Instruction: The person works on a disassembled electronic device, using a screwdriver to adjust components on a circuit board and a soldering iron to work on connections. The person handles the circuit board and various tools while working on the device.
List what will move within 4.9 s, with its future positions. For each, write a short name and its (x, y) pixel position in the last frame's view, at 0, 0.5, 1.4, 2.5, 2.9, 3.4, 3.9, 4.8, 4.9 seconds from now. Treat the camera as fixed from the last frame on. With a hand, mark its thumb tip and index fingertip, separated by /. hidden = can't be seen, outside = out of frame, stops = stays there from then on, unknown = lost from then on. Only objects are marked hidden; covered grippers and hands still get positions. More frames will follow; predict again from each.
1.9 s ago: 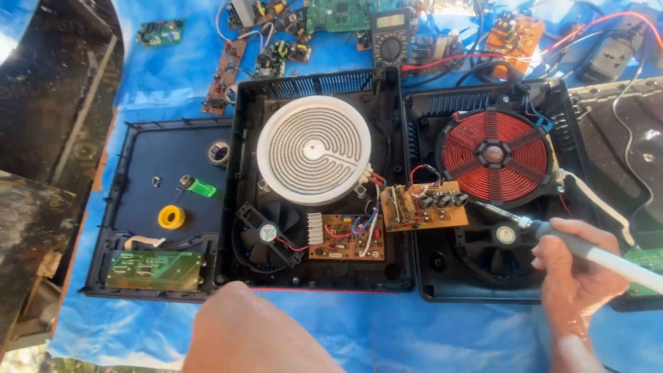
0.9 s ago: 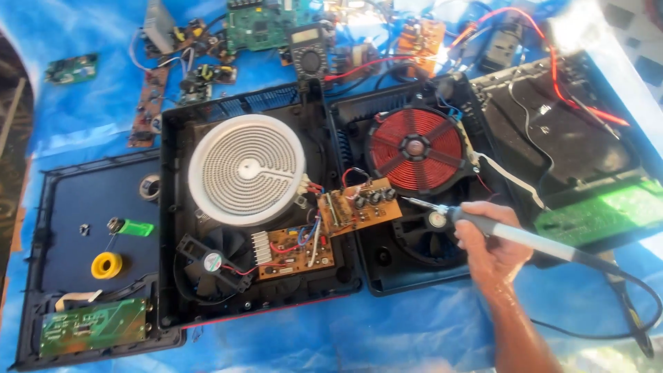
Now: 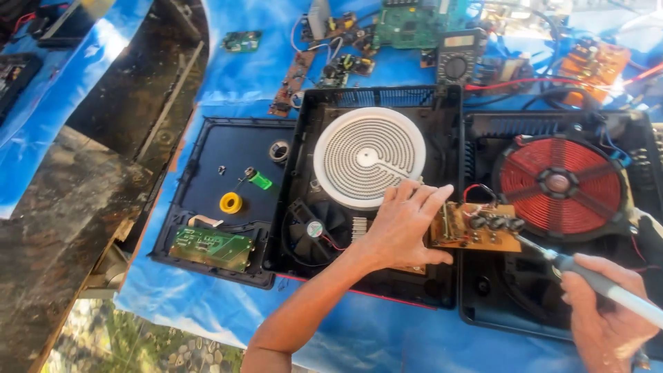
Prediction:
white and grey soldering iron: (606, 287) (596, 277) (593, 273) (598, 281) (609, 288) (618, 288) (617, 287) (608, 289) (609, 289)
left hand: (447, 258)/(448, 186) (438, 253)/(438, 199) (439, 254)/(440, 206) (445, 257)/(438, 205) (441, 254)/(438, 204) (437, 247)/(446, 195) stops
right hand: (570, 277)/(589, 258) (581, 275)/(589, 261) (580, 274)/(592, 259) (572, 274)/(588, 260) (565, 274)/(586, 257) (561, 260)/(574, 248) (563, 261)/(575, 249) (556, 264)/(569, 252) (556, 263)/(569, 252)

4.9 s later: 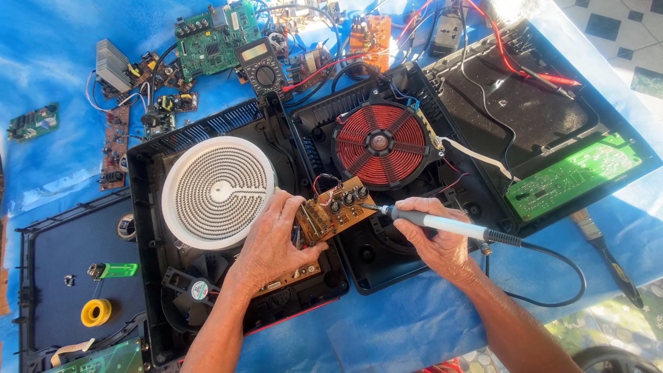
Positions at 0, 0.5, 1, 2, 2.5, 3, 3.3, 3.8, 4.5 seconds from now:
left hand: (320, 248)/(305, 202) (320, 251)/(303, 203) (319, 253)/(300, 206) (317, 254)/(294, 214) (318, 251)/(295, 216) stops
right hand: (398, 220)/(401, 206) (393, 223)/(397, 209) (392, 222)/(396, 209) (404, 232)/(408, 211) (420, 222)/(420, 204) (427, 216)/(427, 201) (420, 221)/(421, 204) (417, 222)/(419, 204) (411, 226)/(413, 208)

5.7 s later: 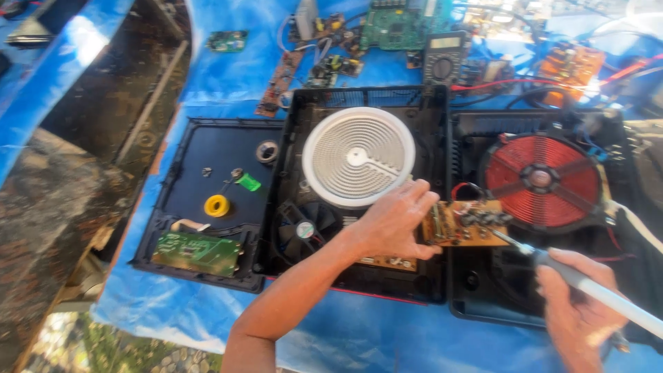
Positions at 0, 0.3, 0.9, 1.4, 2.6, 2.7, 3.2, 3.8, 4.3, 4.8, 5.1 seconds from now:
white and grey soldering iron: (587, 286) (591, 285) (601, 281) (586, 279) (553, 289) (556, 292) (556, 288) (560, 286) (557, 289) (558, 292) (563, 292)
right hand: (543, 272)/(562, 254) (541, 263)/(558, 249) (551, 254)/(563, 244) (540, 255)/(552, 246) (513, 274)/(531, 254) (513, 274)/(530, 255) (515, 263)/(524, 254) (519, 260)/(529, 250) (514, 264)/(526, 253) (518, 268)/(528, 257) (518, 268)/(529, 257)

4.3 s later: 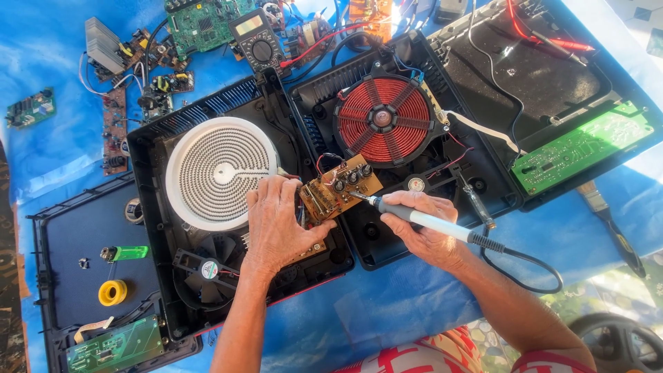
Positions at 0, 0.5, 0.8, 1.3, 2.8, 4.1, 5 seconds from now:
white and grey soldering iron: (420, 218) (420, 220) (424, 218) (421, 221) (441, 206) (443, 209) (441, 217)
right hand: (384, 212)/(387, 199) (387, 214)/(389, 201) (387, 214)/(390, 202) (386, 214)/(389, 203) (403, 202)/(409, 191) (404, 202)/(407, 190) (401, 210)/(406, 199)

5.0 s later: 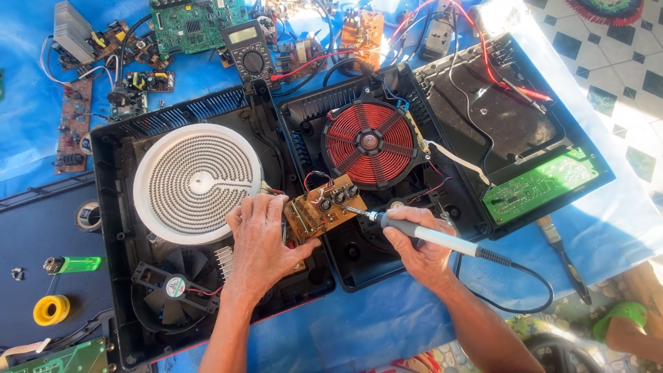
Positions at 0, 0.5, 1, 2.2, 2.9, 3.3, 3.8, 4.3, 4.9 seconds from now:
white and grey soldering iron: (423, 233) (407, 247) (406, 245) (403, 242) (411, 244) (411, 242) (408, 243) (410, 244) (420, 237)
right hand: (385, 225)/(390, 214) (372, 234)/(378, 224) (371, 235)/(376, 224) (368, 234)/(373, 223) (375, 237)/(381, 227) (376, 235)/(382, 225) (373, 236)/(378, 224) (375, 236)/(381, 224) (384, 229)/(389, 218)

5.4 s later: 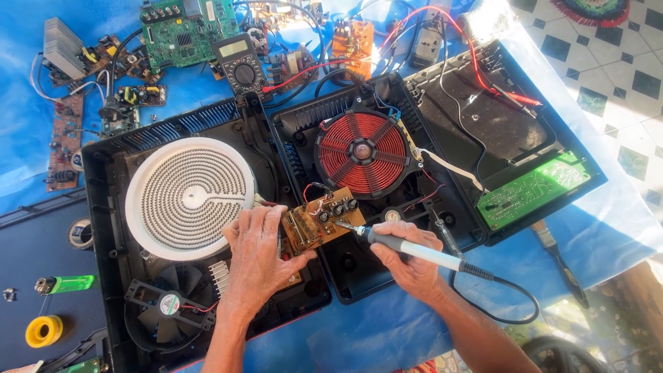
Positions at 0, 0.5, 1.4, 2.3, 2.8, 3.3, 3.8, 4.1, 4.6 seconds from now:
white and grey soldering iron: (409, 248) (406, 250) (407, 248) (408, 246) (412, 240) (417, 236) (422, 232) (422, 227) (423, 225)
right hand: (373, 242)/(378, 231) (370, 245)/(375, 232) (372, 242)/(377, 230) (373, 241)/(379, 230) (379, 235)/(384, 224) (381, 231)/(387, 220) (386, 228)/(390, 217) (387, 225)/(391, 214) (389, 223)/(391, 211)

